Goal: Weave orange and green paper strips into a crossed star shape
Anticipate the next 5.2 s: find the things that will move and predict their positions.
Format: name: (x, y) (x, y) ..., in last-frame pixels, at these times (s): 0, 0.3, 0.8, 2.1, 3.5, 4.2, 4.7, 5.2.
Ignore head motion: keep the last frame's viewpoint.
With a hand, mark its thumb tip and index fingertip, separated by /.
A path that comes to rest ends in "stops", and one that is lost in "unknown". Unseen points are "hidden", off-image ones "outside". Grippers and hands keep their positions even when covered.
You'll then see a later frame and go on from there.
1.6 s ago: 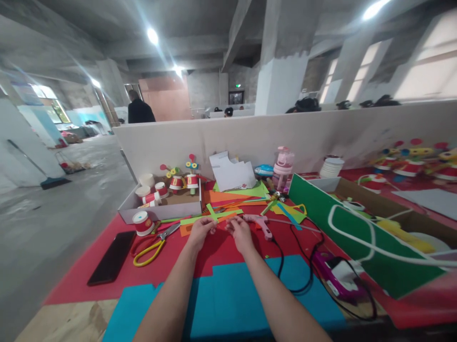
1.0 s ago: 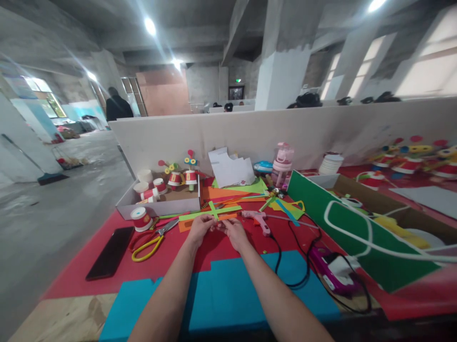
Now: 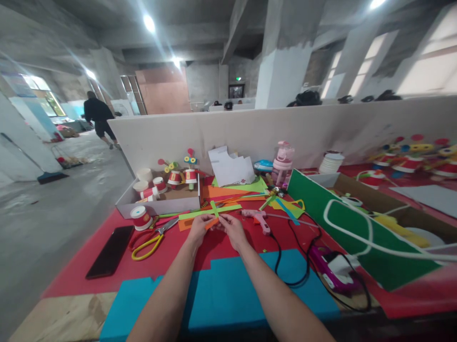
right hand: (219, 217)/(217, 216) (221, 215)/(220, 214) (219, 217)/(220, 216) (219, 217)/(220, 217) (219, 218)/(221, 218) (224, 214)/(226, 217) (233, 210)/(232, 212) (226, 211)/(219, 220)

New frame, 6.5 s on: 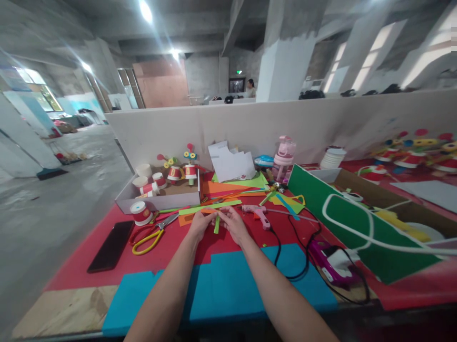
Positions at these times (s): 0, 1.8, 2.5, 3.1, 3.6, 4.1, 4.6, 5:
woven orange and green paper strips: (216, 214) (227, 206) (229, 204) stops
yellow-handled scissors: (156, 232) (164, 252) (215, 214) (213, 212) (200, 234) (201, 237) (204, 234) (205, 233)
left hand: (219, 212)/(218, 214) (164, 264)/(160, 247) (226, 212)/(216, 204) (222, 212)/(213, 204) (203, 236)/(203, 233) (200, 240)/(201, 234) (205, 236)/(204, 232) (206, 235)/(205, 230)
right hand: (220, 212)/(221, 210) (228, 205)/(229, 205) (231, 203)/(233, 201) (227, 206)/(229, 202) stops

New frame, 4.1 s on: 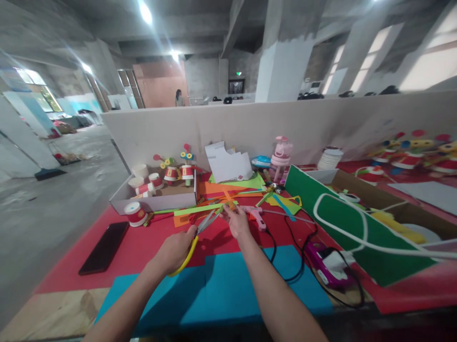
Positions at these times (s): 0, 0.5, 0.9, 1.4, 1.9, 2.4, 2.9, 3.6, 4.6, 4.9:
yellow-handled scissors: (195, 238) (198, 236) (199, 234) (199, 235) (198, 235) (199, 235) (199, 234) (199, 234) (197, 234) (172, 243)
left hand: (193, 241)/(195, 235) (199, 237)/(199, 234) (200, 236)/(200, 232) (201, 237)/(199, 234) (200, 236)/(200, 233) (200, 237)/(200, 232) (200, 236)/(199, 233) (200, 237)/(200, 235) (196, 236)/(198, 228) (178, 244)/(175, 236)

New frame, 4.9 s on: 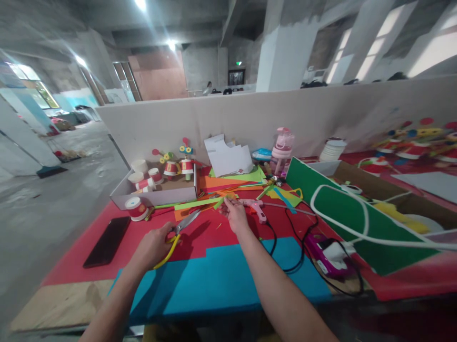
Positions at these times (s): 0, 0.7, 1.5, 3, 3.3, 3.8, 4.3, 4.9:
woven orange and green paper strips: (224, 199) (224, 198) (215, 207) (210, 204) stops
yellow-handled scissors: (174, 237) (171, 222) stops
left hand: (179, 237)/(176, 229) (170, 224)/(176, 214) (214, 213)/(217, 197) (208, 204)/(210, 204) (211, 206)/(211, 206) stops
right hand: (224, 198)/(226, 198) (224, 198)/(225, 200) (217, 206)/(217, 210) (212, 208)/(214, 202) (212, 208)/(214, 205) stops

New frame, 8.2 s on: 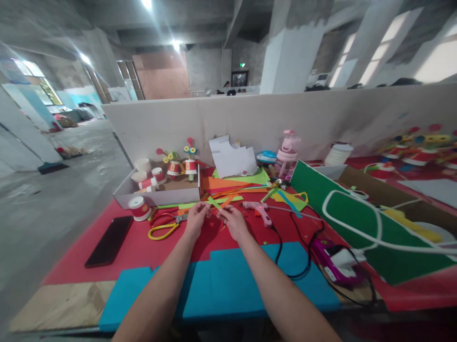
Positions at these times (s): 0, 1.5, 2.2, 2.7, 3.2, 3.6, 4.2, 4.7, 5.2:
left hand: (211, 204)/(210, 207) (215, 207)/(214, 208) (215, 210)/(214, 210) (217, 211)/(214, 209) (217, 212)/(216, 209) (218, 214)/(219, 209) (216, 209)/(213, 212) stops

